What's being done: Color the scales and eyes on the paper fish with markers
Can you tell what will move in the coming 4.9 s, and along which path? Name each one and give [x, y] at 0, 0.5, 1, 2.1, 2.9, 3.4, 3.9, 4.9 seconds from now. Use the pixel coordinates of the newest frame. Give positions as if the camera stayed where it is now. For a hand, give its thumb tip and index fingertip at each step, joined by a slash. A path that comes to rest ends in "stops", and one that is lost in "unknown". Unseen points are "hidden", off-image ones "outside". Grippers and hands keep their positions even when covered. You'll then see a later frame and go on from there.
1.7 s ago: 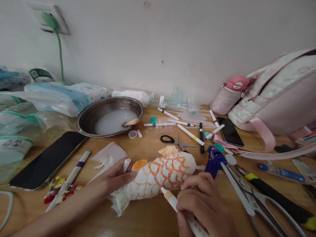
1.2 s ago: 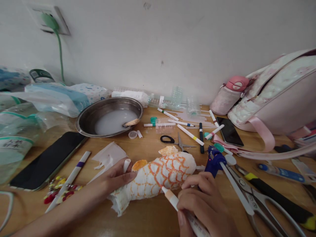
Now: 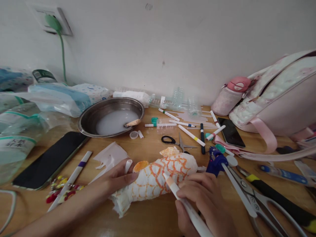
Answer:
white marker with peach band: [188, 206] [193, 206] [193, 209] [191, 208] [201, 207] [200, 207] [199, 207] [209, 199]
right hand: [185, 194]/[182, 200] [185, 193]/[180, 194] [184, 194]/[180, 197] [184, 195]/[179, 199] [196, 199]/[194, 203] [192, 194]/[190, 199] [192, 194]/[190, 199] [201, 185]/[196, 187]

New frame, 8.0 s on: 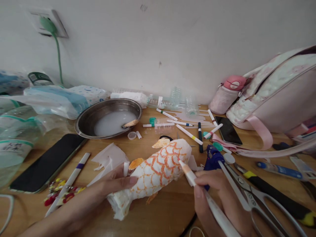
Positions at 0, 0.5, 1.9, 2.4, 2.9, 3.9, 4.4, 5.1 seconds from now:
white paper fish with orange scales: [154, 172] [154, 171] [155, 174] [155, 176] [155, 173] [154, 169] [154, 168] [151, 166]
white marker with peach band: [208, 199] [208, 197] [205, 197] [206, 199] [187, 206] stops
right hand: [199, 184]/[195, 185] [199, 181]/[196, 181] [197, 181]/[193, 183] [199, 182]/[194, 182] [186, 197]/[179, 205] [183, 194]/[178, 201] stops

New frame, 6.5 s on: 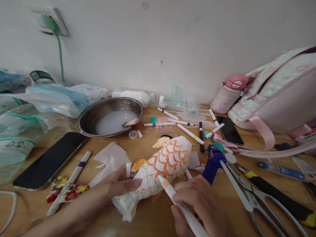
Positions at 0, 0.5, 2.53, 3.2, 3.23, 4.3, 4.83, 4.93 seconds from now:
white paper fish with orange scales: [157, 171] [155, 170] hidden [158, 171] [158, 171] [163, 167] [161, 165] [161, 165]
white marker with peach band: [182, 207] [181, 209] [184, 208] [184, 207] [184, 206] [178, 210] [176, 210] [174, 212]
left hand: [148, 181]/[147, 179] [150, 182]/[143, 186] unknown
right hand: [179, 199]/[176, 203] [178, 201]/[175, 206] [182, 197]/[178, 203] [180, 198]/[176, 205] [180, 198]/[176, 204] [175, 207]/[175, 208] [172, 207]/[173, 211] [171, 209]/[172, 213]

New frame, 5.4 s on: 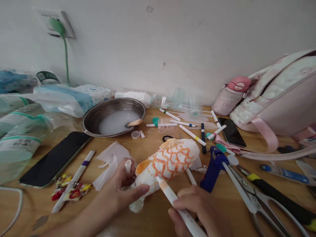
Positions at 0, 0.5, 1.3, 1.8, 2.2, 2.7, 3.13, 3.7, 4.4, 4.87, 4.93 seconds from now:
white marker with peach band: [181, 209] [180, 207] [184, 212] [183, 211] [189, 213] [194, 212] [186, 212] [183, 214] [182, 210] [180, 213] [180, 213]
right hand: [172, 209]/[175, 208] [173, 207]/[177, 208] [176, 206]/[179, 213] [178, 203]/[178, 210] [181, 203]/[182, 211] [186, 201]/[185, 210] [183, 203]/[183, 212] [179, 205]/[179, 213] [176, 202]/[176, 211] [177, 204]/[176, 213] [179, 206]/[177, 215]

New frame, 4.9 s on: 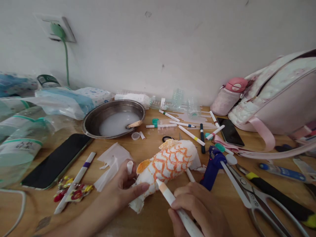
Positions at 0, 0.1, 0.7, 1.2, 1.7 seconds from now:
white marker with peach band: [180, 210] [180, 211] [186, 209] [186, 208] hidden
left hand: [151, 181]/[140, 176] [150, 180]/[140, 174] [150, 177]/[142, 172] [152, 177]/[144, 170] [145, 187]/[135, 177]
right hand: [177, 202]/[176, 210] [178, 204]/[177, 213] [181, 200]/[179, 208] [182, 198]/[180, 204] unknown

